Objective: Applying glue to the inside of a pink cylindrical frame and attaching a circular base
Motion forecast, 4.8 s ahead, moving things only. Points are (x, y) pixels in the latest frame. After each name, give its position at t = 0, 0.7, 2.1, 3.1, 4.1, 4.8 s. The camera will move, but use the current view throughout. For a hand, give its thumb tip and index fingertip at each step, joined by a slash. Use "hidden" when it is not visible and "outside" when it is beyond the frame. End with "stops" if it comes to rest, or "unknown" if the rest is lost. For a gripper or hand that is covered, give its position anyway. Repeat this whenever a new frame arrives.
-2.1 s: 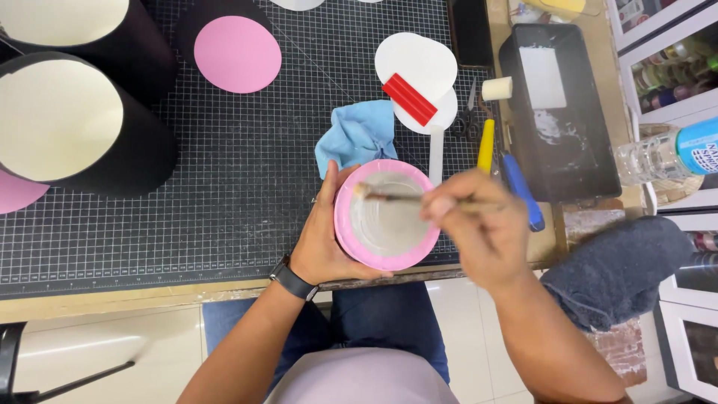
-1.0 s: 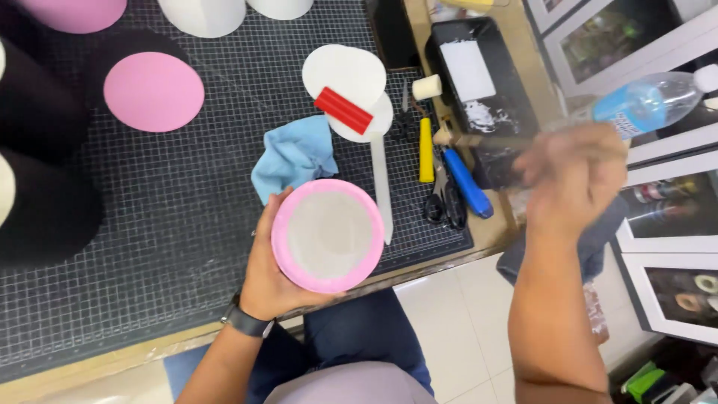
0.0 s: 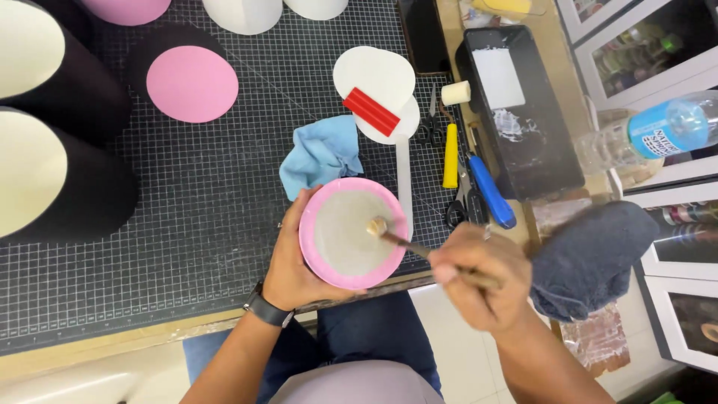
wooden glue brush: (432, 255) (400, 267) (412, 205) (453, 242) (460, 225) (454, 247)
right hand: (439, 267)/(434, 264) (401, 267)/(408, 278) (427, 201)/(419, 205) (463, 228)/(461, 241) (469, 211)/(462, 228) (464, 244)/(456, 253)

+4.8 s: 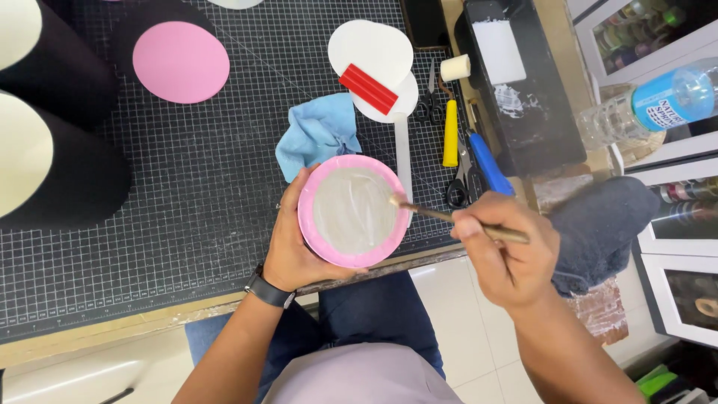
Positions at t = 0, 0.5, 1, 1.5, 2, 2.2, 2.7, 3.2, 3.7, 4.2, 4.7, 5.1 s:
wooden glue brush: (457, 220) (464, 192) (407, 213) (385, 258) (381, 236) (363, 251) (357, 226) (397, 253) (446, 226) (435, 244) (456, 193) (439, 208)
right hand: (467, 216)/(459, 226) (473, 176)/(467, 194) (419, 220)/(407, 214) (392, 273)/(385, 268) (388, 253)/(382, 247) (365, 266)/(365, 267) (366, 238)/(361, 244) (407, 262)/(400, 260) (450, 232)/(447, 237) (441, 252)/(435, 256) (458, 182)/(456, 205) (438, 199)/(444, 214)

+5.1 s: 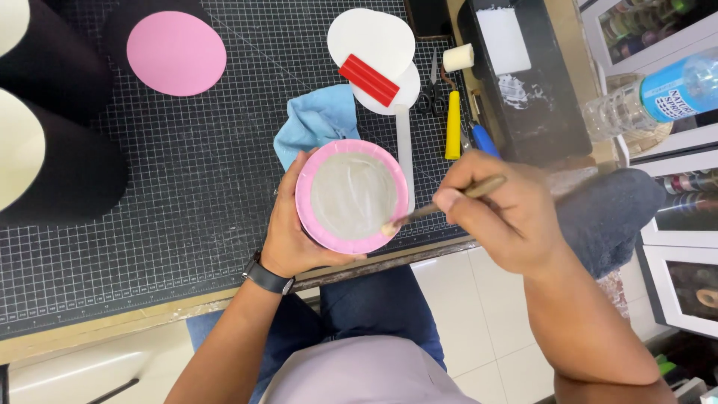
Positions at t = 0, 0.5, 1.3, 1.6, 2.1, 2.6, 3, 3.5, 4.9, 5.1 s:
wooden glue brush: (442, 204) (455, 194) (457, 191) (459, 195) (381, 172) (350, 209) (366, 178) (343, 212) (393, 241) (426, 195)
right hand: (442, 194)/(447, 209) (462, 188)/(457, 200) (458, 175)/(455, 192) (460, 175)/(457, 196) (398, 168)/(377, 173) (360, 206)/(345, 214) (379, 174)/(367, 179) (349, 209)/(345, 218) (393, 242)/(402, 253) (440, 198)/(429, 189)

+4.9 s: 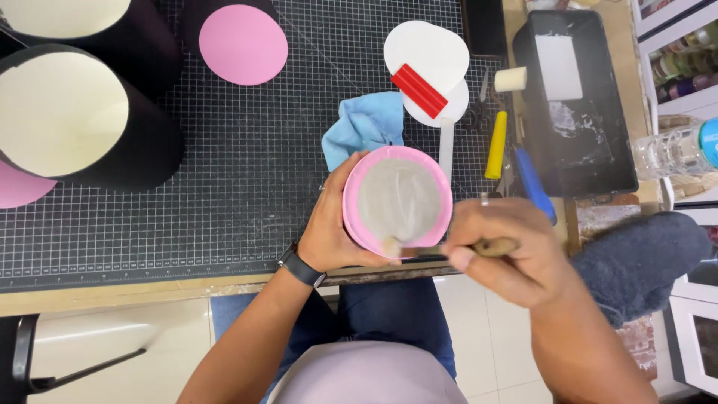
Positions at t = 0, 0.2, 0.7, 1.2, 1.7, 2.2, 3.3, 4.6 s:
wooden glue brush: (449, 249) (490, 208) (477, 229) (493, 186) (504, 189) (457, 202) (469, 187) (488, 193)
right hand: (451, 250)/(455, 262) (503, 214)/(492, 203) (476, 223)/(475, 240) (504, 184)/(490, 187) (509, 178)/(497, 190) (467, 202)/(451, 206) (475, 181)/(468, 187) (501, 194)/(486, 193)

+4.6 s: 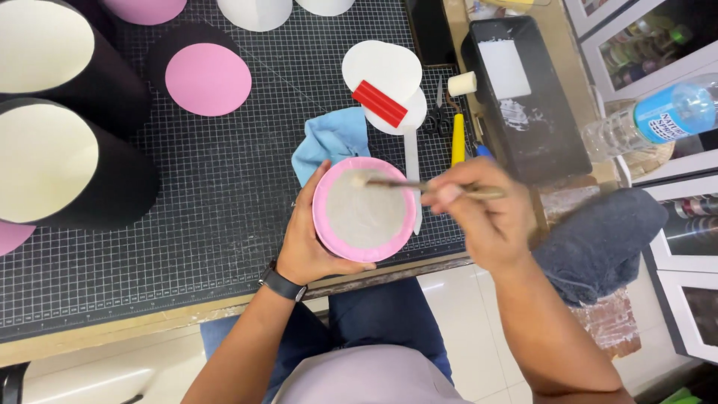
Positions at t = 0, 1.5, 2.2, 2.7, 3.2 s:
wooden glue brush: (426, 186) (539, 152) stops
pink cylinder with gray end: (365, 210) (354, 217) (355, 223) stops
pink paper circle: (208, 80) (208, 80) (212, 81) (226, 91) (296, 113)
light blue cloth: (332, 140) (332, 140) (315, 155) (320, 148) (294, 184)
left hand: (371, 272)/(319, 167) (350, 284)/(300, 180) (235, 93)/(172, 45) (216, 73)/(207, 51) (239, 102)/(227, 70)
right hand: (446, 187)/(435, 188) (526, 154)/(552, 135) (311, 123)/(306, 126) (325, 113)/(319, 112) (346, 137)/(359, 119)

